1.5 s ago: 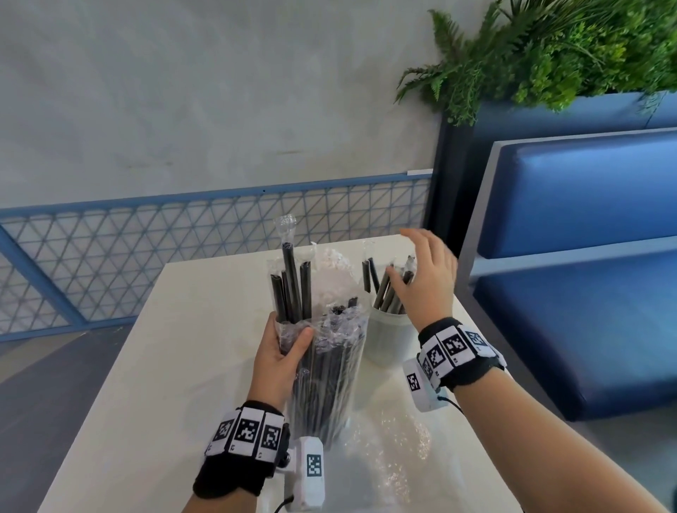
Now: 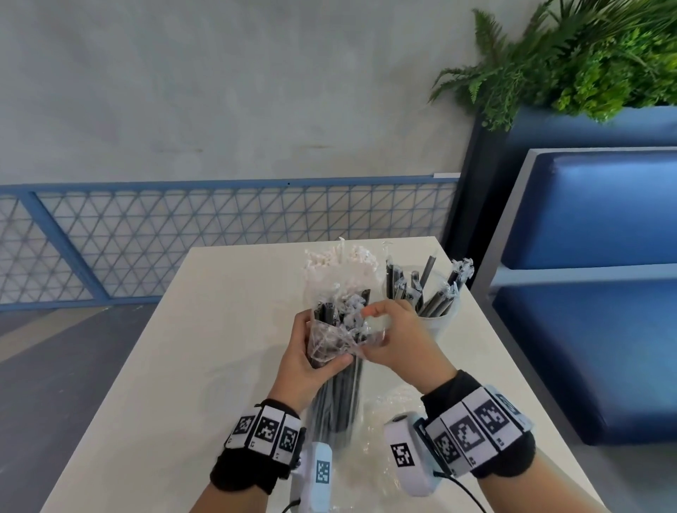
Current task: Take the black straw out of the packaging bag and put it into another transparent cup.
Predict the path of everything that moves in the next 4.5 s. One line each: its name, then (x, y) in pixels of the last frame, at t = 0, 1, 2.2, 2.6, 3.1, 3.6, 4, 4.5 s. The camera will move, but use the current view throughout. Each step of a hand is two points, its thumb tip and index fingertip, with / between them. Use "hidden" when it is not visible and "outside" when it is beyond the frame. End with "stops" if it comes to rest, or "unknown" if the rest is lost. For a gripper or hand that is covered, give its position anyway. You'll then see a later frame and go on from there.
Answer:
bunch of wrapped black straws: (346, 365) (342, 372) (369, 336) (378, 308) (422, 274) (429, 271) (428, 282) (488, 246)
left hand: (352, 358)/(326, 313) (352, 380)/(319, 318) (344, 363)/(331, 333) (348, 363)/(333, 335) (354, 366)/(337, 335) (341, 361)/(325, 335) stops
right hand: (357, 345)/(360, 312) (328, 353)/(341, 323) (351, 337)/(364, 301) (361, 284)/(376, 272) (419, 237)/(429, 233) (451, 221)/(459, 222) (454, 231)/(457, 234) (499, 200)/(528, 197)

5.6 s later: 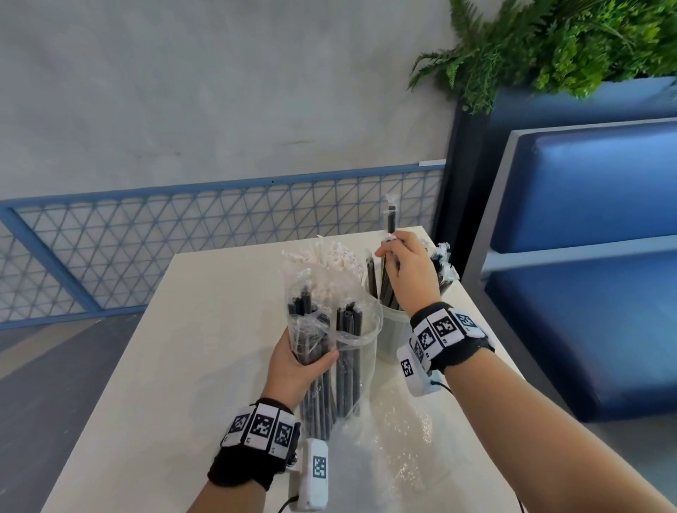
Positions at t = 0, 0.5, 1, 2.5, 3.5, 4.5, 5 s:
clear plastic straw packaging bag: (334, 360) (331, 364) (328, 380) (332, 382) (334, 362) (336, 359) (328, 365)
bunch of wrapped black straws: (349, 354) (349, 358) (342, 371) (356, 327) (459, 239) (400, 267) (396, 265)
bunch of wrapped black straws: (314, 365) (314, 370) (313, 378) (310, 377) (309, 373) (313, 370) (320, 371)
left hand: (337, 353)/(321, 324) (337, 356)/(320, 328) (346, 370)/(325, 332) (332, 365)/(330, 354) (328, 358)/(327, 348) (332, 356)/(332, 345) (342, 357)/(336, 343)
right hand: (391, 257)/(380, 258) (364, 293)/(364, 289) (324, 345)/(327, 309) (342, 302)/(346, 289) (473, 196)/(483, 192) (380, 270)/(393, 267) (341, 317)/(337, 305)

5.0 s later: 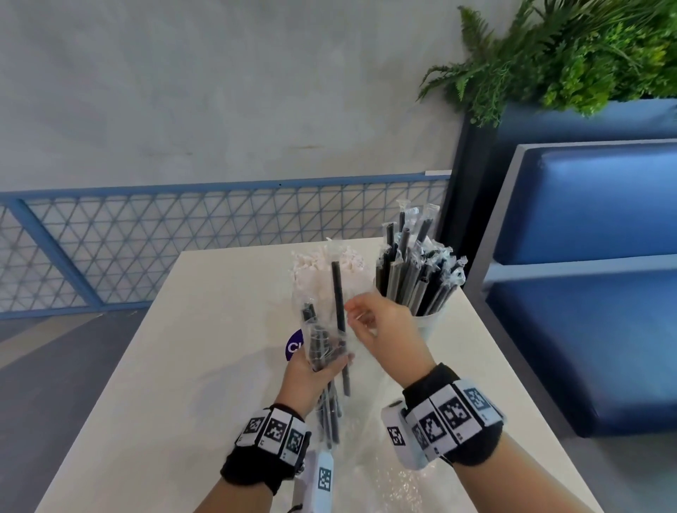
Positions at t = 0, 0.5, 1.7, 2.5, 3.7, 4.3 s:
clear plastic straw packaging bag: (333, 365) (336, 355) (334, 347) (324, 310) (283, 310) (329, 387)
bunch of wrapped black straws: (325, 370) (341, 371) (466, 227) (430, 238) (420, 274) hidden
left hand: (347, 357)/(342, 344) (372, 381)/(363, 346) (336, 362)/(342, 354) (321, 342)/(329, 343) (290, 336)/(303, 338) (309, 367)/(246, 358)
right hand: (349, 318)/(345, 306) (324, 348)/(329, 331) (440, 207)/(437, 228) (407, 242)/(409, 240) (417, 309)/(443, 274) (418, 397)/(407, 388)

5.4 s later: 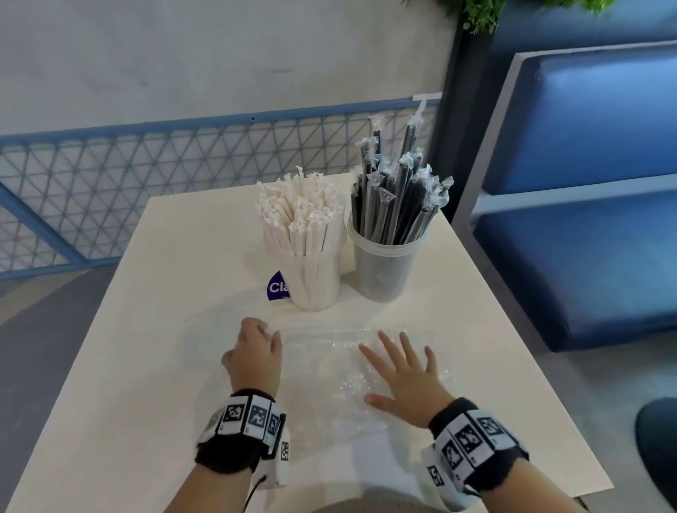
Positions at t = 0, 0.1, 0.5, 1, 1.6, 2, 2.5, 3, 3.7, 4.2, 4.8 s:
clear plastic straw packaging bag: (328, 370) (333, 375) (338, 379) (357, 380) (384, 358) (384, 358) (384, 358) (384, 358) (384, 358) (384, 358) (346, 400)
flat empty clear plastic bag: (354, 381) (349, 382) (356, 385) (375, 389) hidden hidden hidden hidden hidden hidden hidden
left hand: (275, 335)/(267, 333) (303, 343)/(284, 316) (357, 397)/(348, 350) (340, 409)/(326, 347) (395, 258)/(364, 200) (401, 236)/(362, 193) (413, 201)/(370, 154) (392, 199)/(385, 175) (402, 206)/(375, 164) (358, 285)/(354, 273) (330, 341)/(325, 344)
right hand: (361, 399)/(362, 343) (359, 406)/(364, 352) (349, 408)/(354, 353) (394, 427)/(392, 346) (402, 242)/(441, 207) (386, 225)/(412, 161) (385, 171)/(413, 110) (386, 186)/(374, 159) (395, 191)/(409, 149) (400, 235)/(400, 225) (335, 374)/(334, 354)

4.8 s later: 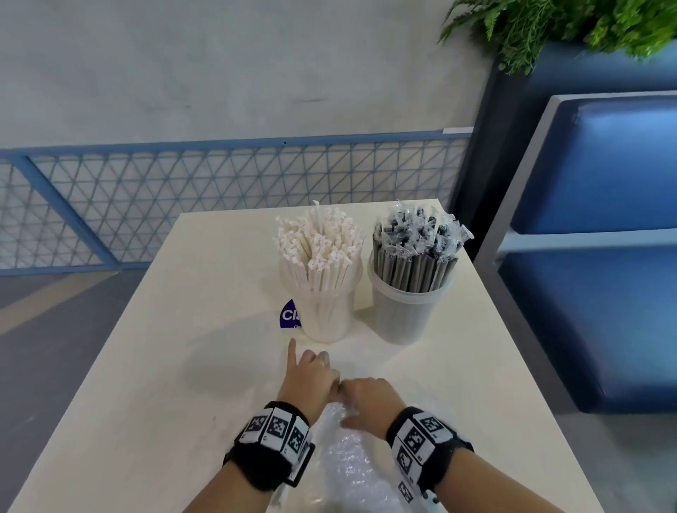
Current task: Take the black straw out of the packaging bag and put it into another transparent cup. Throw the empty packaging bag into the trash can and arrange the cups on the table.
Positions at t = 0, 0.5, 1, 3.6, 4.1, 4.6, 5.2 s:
clear plastic straw packaging bag: (347, 450) (251, 311) (252, 316) hidden hidden hidden hidden
left hand: (336, 381)/(331, 383) (250, 375)/(176, 346) (228, 374)/(231, 362) unknown
right hand: (338, 418)/(340, 395) (312, 358)/(314, 362) (288, 366)/(293, 343) unknown

